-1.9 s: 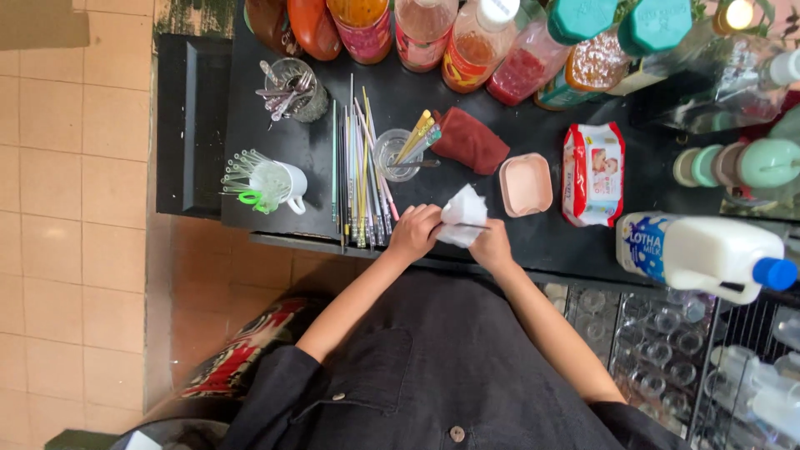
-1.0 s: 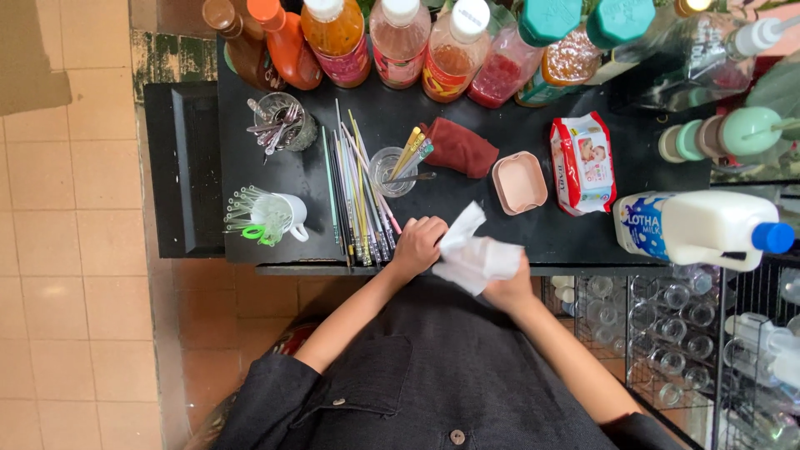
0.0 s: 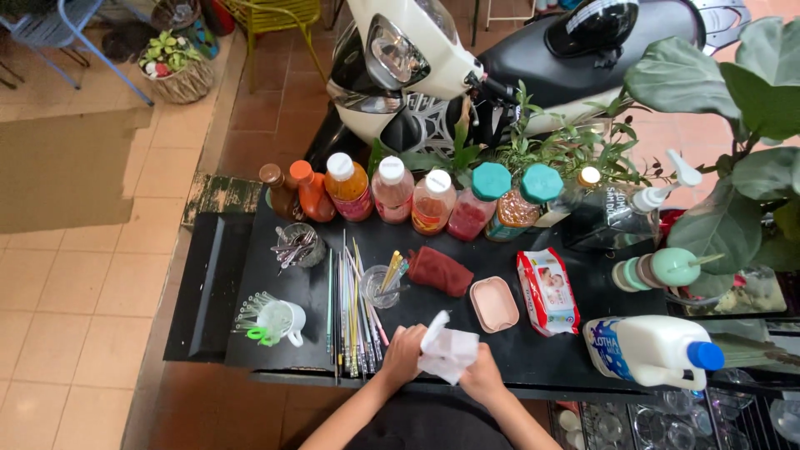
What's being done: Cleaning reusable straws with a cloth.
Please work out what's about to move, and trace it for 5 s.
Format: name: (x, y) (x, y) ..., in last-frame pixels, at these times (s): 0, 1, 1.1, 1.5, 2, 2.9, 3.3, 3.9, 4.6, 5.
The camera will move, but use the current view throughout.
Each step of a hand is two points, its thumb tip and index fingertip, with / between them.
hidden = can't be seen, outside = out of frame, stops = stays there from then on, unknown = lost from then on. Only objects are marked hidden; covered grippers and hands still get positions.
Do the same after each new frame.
white wipe cloth: (446, 350) (428, 337) (427, 336) (433, 326) (452, 322) (447, 332) (463, 321) (458, 325) (445, 330) (481, 316)
left hand: (432, 352)/(431, 339) (426, 343)/(426, 329) (424, 345)/(425, 331) (420, 338)/(426, 328) (431, 343)/(428, 337) (424, 345)/(429, 338) (440, 333)/(440, 326) (434, 341)/(433, 336) (425, 342)/(432, 332) (430, 337)/(435, 329)
right hand: (442, 364)/(436, 353) (426, 351)/(421, 343) (424, 349)/(418, 339) (431, 341)/(427, 331) (446, 339)/(442, 332) (435, 350)/(433, 335) (460, 339)/(455, 326) (444, 338)/(448, 324) (443, 342)/(440, 334) (458, 325)/(465, 312)

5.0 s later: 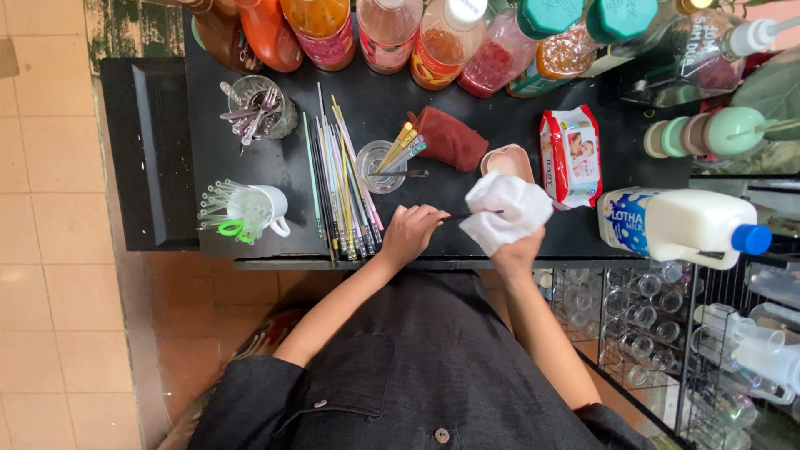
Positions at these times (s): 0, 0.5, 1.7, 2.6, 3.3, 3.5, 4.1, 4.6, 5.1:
white wipe cloth: (505, 211) (501, 210) (486, 217) (531, 206) (503, 232) (500, 238) (454, 235) (538, 202) (476, 211)
black straw: (462, 216) (463, 218) (449, 223) hidden hidden hidden hidden (347, 180) (347, 180)
tan straw: hidden hidden hidden hidden hidden (407, 142) (366, 260) (457, 232) (474, 215)
left hand: (440, 224)/(446, 215) (445, 224)/(447, 217) (438, 226)/(443, 221) (399, 246)/(401, 240) (361, 179)/(357, 154) (408, 141)/(407, 116) (277, 297)/(283, 291) (411, 249)/(415, 242) (453, 217)/(452, 209)
right hand: (476, 220)/(487, 205) (488, 217)/(488, 206) (459, 229)/(471, 214) (509, 217)/(518, 202) (487, 249)/(484, 240) (483, 257)/(482, 247) (451, 244)/(439, 228) (524, 211)/(539, 180) (477, 229)/(466, 218)

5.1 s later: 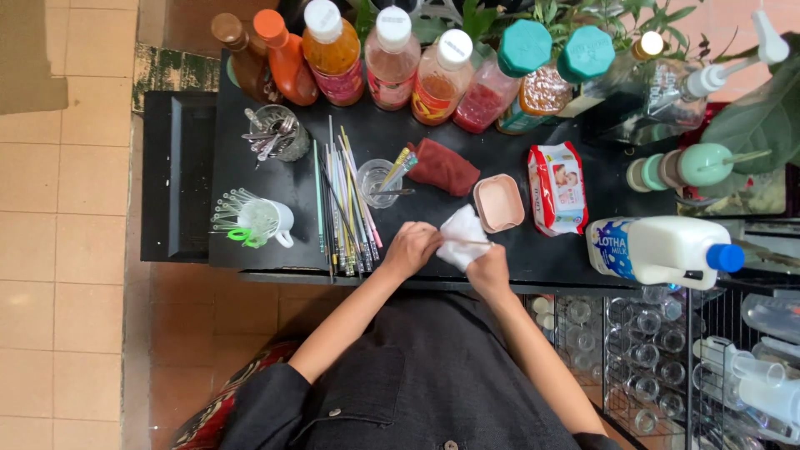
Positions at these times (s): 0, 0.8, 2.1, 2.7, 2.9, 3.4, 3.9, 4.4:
white wipe cloth: (462, 238) (484, 234) (472, 227) (486, 241) (468, 229) (480, 221) (501, 215) (497, 227)
left hand: (441, 243)/(441, 236) (445, 239)/(445, 232) (440, 238)/(446, 232) (447, 240)/(442, 236) (446, 239)/(443, 229) (457, 233)/(450, 228) (448, 235)/(441, 231) (444, 237)/(439, 234)
right hand: (464, 255)/(454, 244) (477, 244)/(474, 232) (456, 242)/(461, 228) (461, 242)/(462, 229) (460, 240)/(460, 226) (472, 232)/(470, 219) (484, 224)/(491, 208) (471, 242)/(478, 229)

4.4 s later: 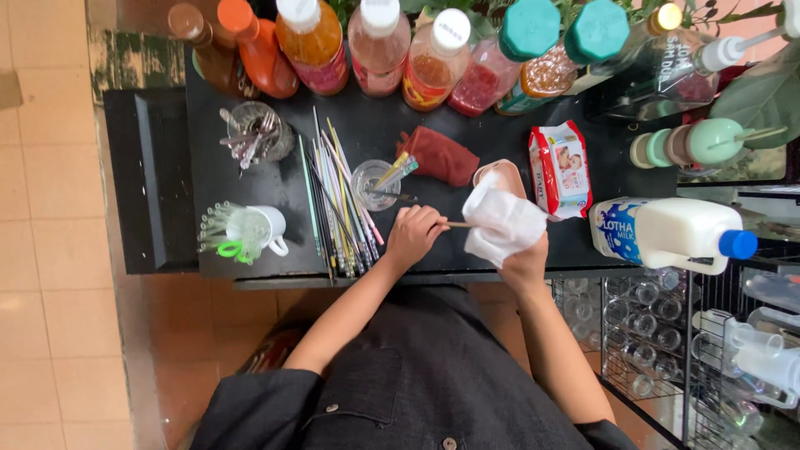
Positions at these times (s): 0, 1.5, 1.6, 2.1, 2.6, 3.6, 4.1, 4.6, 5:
white wipe cloth: (504, 221) (474, 232) (477, 234) (476, 239) (471, 202) (487, 215) (477, 208) (466, 209) (464, 211)
tan straw: (461, 225) (358, 181) stops
yellow straw: (392, 170) (392, 170) (392, 170) (312, 160) (476, 221) (445, 220) (462, 225) stops
left hand: (447, 227)/(441, 225) (344, 224)/(335, 216) (348, 198)/(347, 183) (259, 166)/(264, 158) (407, 257)/(406, 254) (445, 221)/(443, 215) (442, 222)/(445, 215) (441, 224)/(434, 219) (442, 223)/(438, 217)
right hand: (476, 237)/(484, 224) (471, 244)/(466, 235) (472, 246)/(467, 238) (470, 251)/(466, 239) (480, 218)/(470, 205) (470, 234)/(475, 224) (464, 232)/(461, 223) stops

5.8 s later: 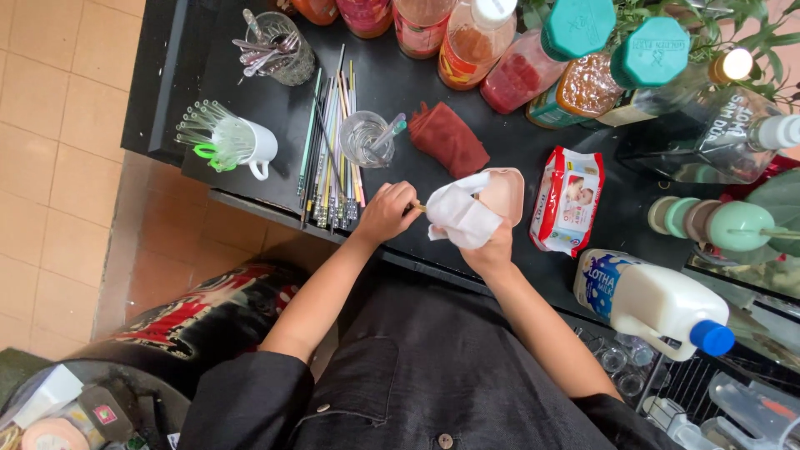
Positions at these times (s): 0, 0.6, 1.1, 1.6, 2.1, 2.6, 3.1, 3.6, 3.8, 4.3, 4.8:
white wipe cloth: (461, 211) (447, 197) (471, 197) (478, 194) (464, 208) (452, 202) (445, 194) (448, 177) (424, 191) (429, 186) (443, 192)
yellow straw: (424, 209) (433, 211) (429, 205) (440, 208) (421, 210) (419, 206) (416, 202) (414, 197) (414, 216) (420, 214) (441, 214)
right hand: (438, 225)/(442, 208) (426, 211)/(431, 199) (440, 207)/(446, 199) (442, 214)/(447, 208) (441, 224)/(447, 216) (437, 223)/(433, 215) (430, 209)/(427, 200) (420, 192)/(427, 185) (410, 216)/(410, 205) (414, 210)/(409, 199) (424, 210)/(426, 205)

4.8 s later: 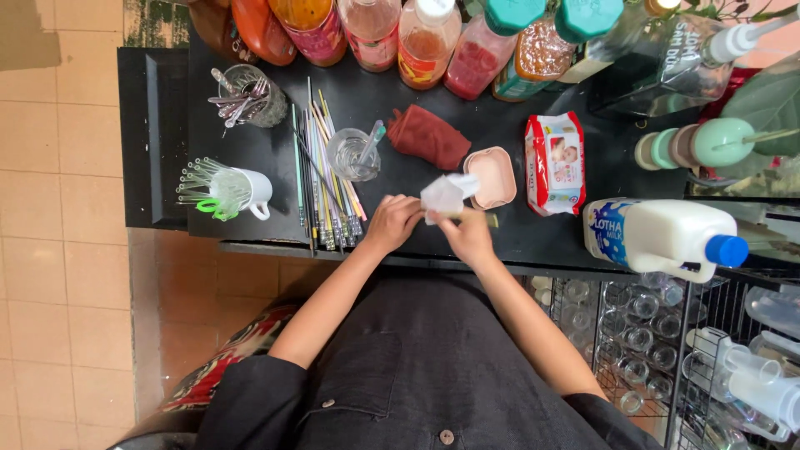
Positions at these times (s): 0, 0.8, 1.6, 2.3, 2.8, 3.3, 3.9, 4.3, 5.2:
white wipe cloth: (446, 194) (500, 174) (432, 192) (504, 175) (482, 196) (451, 212) (455, 186) (488, 218) (440, 213)
yellow straw: (450, 215) (454, 209) (461, 196) (318, 185) (335, 168) hidden hidden hidden hidden
black straw: (370, 170) (370, 170) (370, 170) (370, 170) (370, 170) (321, 182) (438, 207) (435, 230) (425, 219)
left hand: (424, 213)/(422, 206) (382, 238)/(375, 231) (375, 236)/(374, 223) (315, 232)/(321, 227) (339, 207)/(321, 192) (300, 202)/(296, 192) (365, 244)/(370, 234) (405, 236)/(406, 229) (419, 223)/(420, 219)
right hand: (433, 215)/(434, 210) (484, 187)/(479, 177) (424, 211)/(425, 202) (508, 174)/(492, 158) (477, 205)/(469, 201) (448, 222)/(439, 220) (444, 201)/(444, 184) (466, 227)/(479, 227) (426, 233)/(426, 225)

